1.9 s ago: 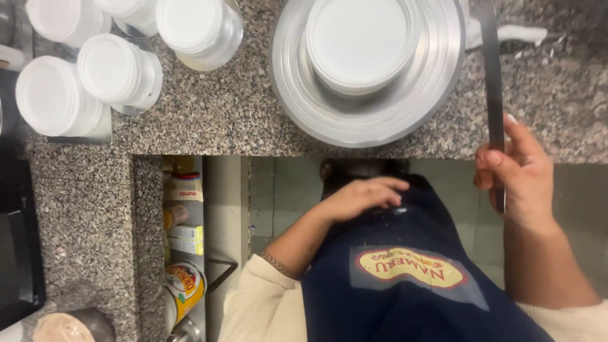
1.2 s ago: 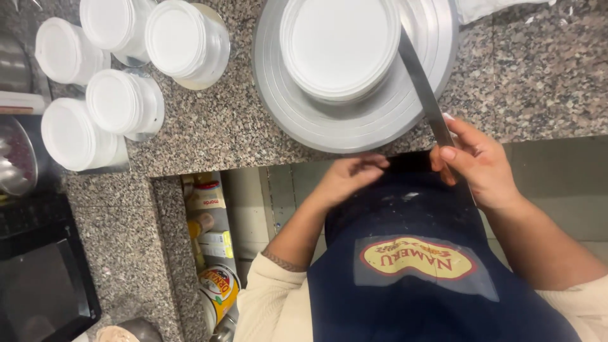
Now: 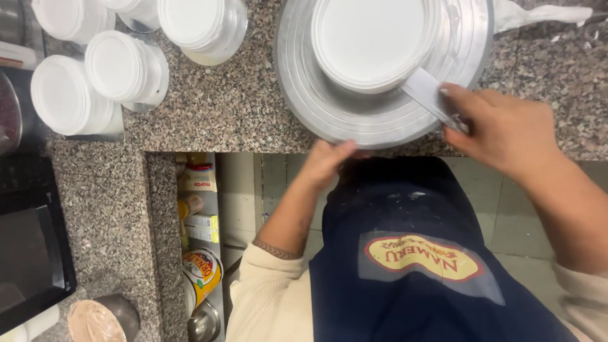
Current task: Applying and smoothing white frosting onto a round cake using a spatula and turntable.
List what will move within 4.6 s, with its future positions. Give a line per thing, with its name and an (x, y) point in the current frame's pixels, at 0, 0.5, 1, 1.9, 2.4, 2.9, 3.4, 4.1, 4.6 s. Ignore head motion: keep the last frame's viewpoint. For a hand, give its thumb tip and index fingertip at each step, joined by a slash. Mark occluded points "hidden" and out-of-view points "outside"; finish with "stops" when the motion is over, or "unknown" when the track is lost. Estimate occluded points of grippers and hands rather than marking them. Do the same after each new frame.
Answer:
long metal icing spatula: (432, 97) (423, 119) (419, 132) (462, 142) (462, 142) (462, 142) (444, 149) (417, 117) (422, 124)
round silver cake board: hidden hidden hidden outside outside outside outside (224, 148) (209, 157)
left hand: (344, 138)/(353, 128) (381, 180)/(392, 184) (357, 149)/(367, 145) (316, 93)/(309, 78) outside outside outside (198, 177)/(199, 168) (207, 186)/(202, 167)
right hand: (448, 133)/(446, 93) (445, 142)/(441, 152) (438, 144)/(435, 155) (426, 183)/(424, 168) (504, 221)/(508, 210) (536, 217)/(536, 204) (476, 153)/(451, 151) (446, 123)/(440, 137) (453, 126)/(447, 143)

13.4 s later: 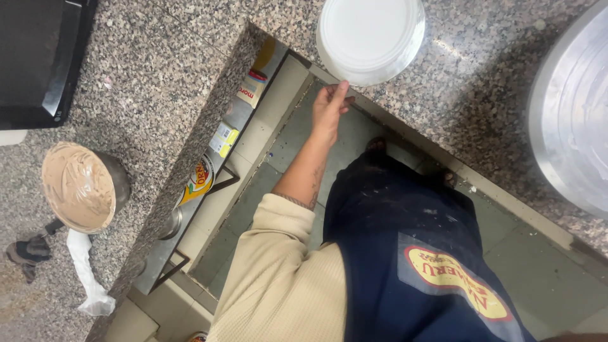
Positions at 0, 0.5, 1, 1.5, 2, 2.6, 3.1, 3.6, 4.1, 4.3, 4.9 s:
white frosted round cake: (371, 30) (351, 44) (351, 44) (351, 44) (351, 44) (340, 63) (342, 79) (344, 87) (346, 85) stops
long metal icing spatula: hidden hidden hidden (481, 143) (432, 138) (416, 81) (438, 132) (369, 169) (359, 146) (357, 142) (353, 137)
round silver cake board: (371, 43) (353, 53) (353, 53) (353, 53) (353, 53) (338, 71) (340, 86) (341, 95) stops
left hand: (344, 84)/(344, 87) (384, 156)/(395, 155) (329, 201)/(343, 204) (301, 113)/(306, 109) (282, 75)/(291, 58) (280, 93)/(286, 57) (303, 109)/(310, 104) (309, 109)/(315, 103) stops

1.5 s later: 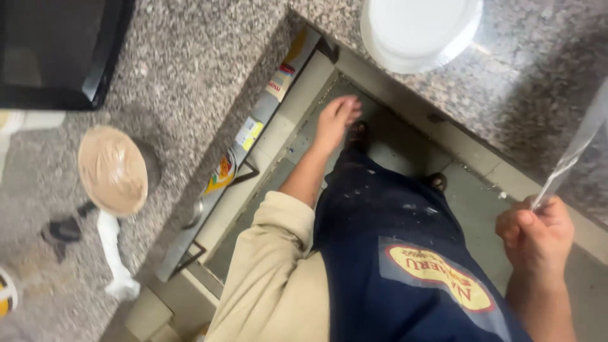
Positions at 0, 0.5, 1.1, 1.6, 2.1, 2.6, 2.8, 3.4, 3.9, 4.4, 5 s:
white frosted round cake: (420, 24) (420, 24) (404, 50) (402, 67) (401, 76) (404, 74) (406, 73) (405, 71) (401, 69) (399, 70) (385, 64)
long metal icing spatula: (575, 147) (508, 138) (500, 73) (512, 132) (423, 167) (416, 141) (415, 137) (412, 131) (421, 129) (414, 134) (487, 118)
round silver cake board: (421, 34) (421, 34) (400, 58) (398, 76) (397, 86) (401, 85) (402, 84) (401, 84) (397, 82) (397, 82) (385, 75)
left hand: (348, 102)/(351, 98) (339, 58)/(349, 40) (336, 78)/(345, 39) (357, 98)/(364, 92) (363, 98)/(369, 92) (362, 101)/(368, 95) (363, 101)/(370, 95) (364, 102)/(371, 97) (360, 97)/(366, 94) (360, 97)/(367, 93) (332, 78)/(345, 78)
right hand: (524, 213)/(525, 216) (452, 160)/(461, 166) (458, 103)/(464, 91) (458, 178)/(471, 184) (433, 221)/(442, 200) (421, 182)/(424, 159) (418, 173)/(421, 150) (417, 166)/(421, 143) (427, 169)/(430, 149) (421, 176)/(422, 152) (472, 176)/(485, 164)

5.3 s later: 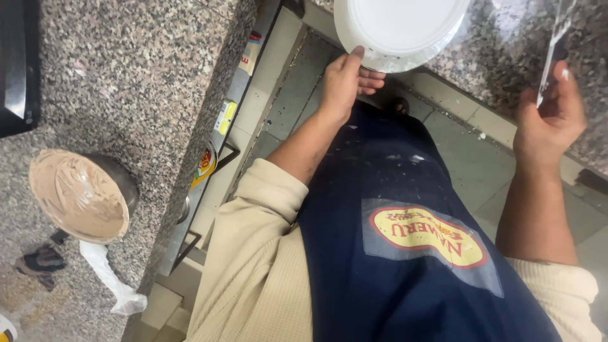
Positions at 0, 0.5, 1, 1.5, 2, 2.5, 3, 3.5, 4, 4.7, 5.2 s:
white frosted round cake: (403, 21) (397, 23) (393, 15) (393, 15) (385, 13) (379, 10) (376, 6) (379, 1) stops
long metal icing spatula: (555, 48) (548, 45) (546, 37) (544, 38) (540, 38) (533, 35) (525, 34) (532, 29) (532, 22) (535, 42) (536, 52)
round silver cake board: (401, 32) (395, 32) (393, 25) (393, 24) (385, 22) (380, 18) (375, 16) (378, 12) stops
left hand: (359, 48)/(371, 60) (372, 53)/(373, 56) (350, 41)/(350, 40) (353, 30)/(359, 40) (357, 32)/(345, 24) (363, 34)/(361, 42) (385, 40)/(382, 40) (324, 96)/(316, 110) (318, 119)/(324, 112) (337, 102)/(341, 99) (336, 56)/(343, 58)
right hand: (526, 94)/(555, 70) (521, 92)/(548, 69) (518, 92)/(545, 67) (518, 90)/(545, 62) (515, 88)/(543, 62) (512, 85)/(538, 59) (505, 86)/(531, 59) (507, 86)/(535, 58) (506, 86)/(535, 59) (514, 102)/(539, 77) (518, 108)/(544, 82)

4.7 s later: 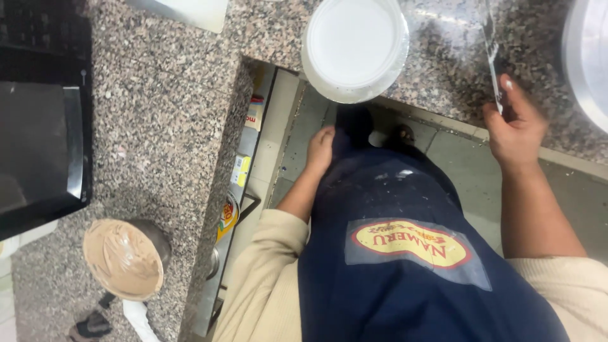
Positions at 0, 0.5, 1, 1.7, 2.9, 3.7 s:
white frosted round cake: (354, 45) (351, 42) (352, 48) (362, 53) (366, 49) (401, 49)
long metal icing spatula: (492, 52) (495, 61) (493, 62) (498, 59) (504, 61) (513, 55)
round silver cake board: (355, 52) (352, 50) (353, 54) (364, 59) (367, 57) (401, 56)
left hand: (330, 132)/(333, 128) (319, 94)/(326, 94) (321, 91)/(330, 92) (330, 95)/(341, 94) (338, 92)/(341, 92) (363, 93)/(364, 94)
right hand: (488, 106)/(504, 81) (493, 111)/(510, 85) (493, 111)/(509, 85) (494, 110)/(511, 83) (499, 110)/(515, 83) (504, 106)/(522, 78)

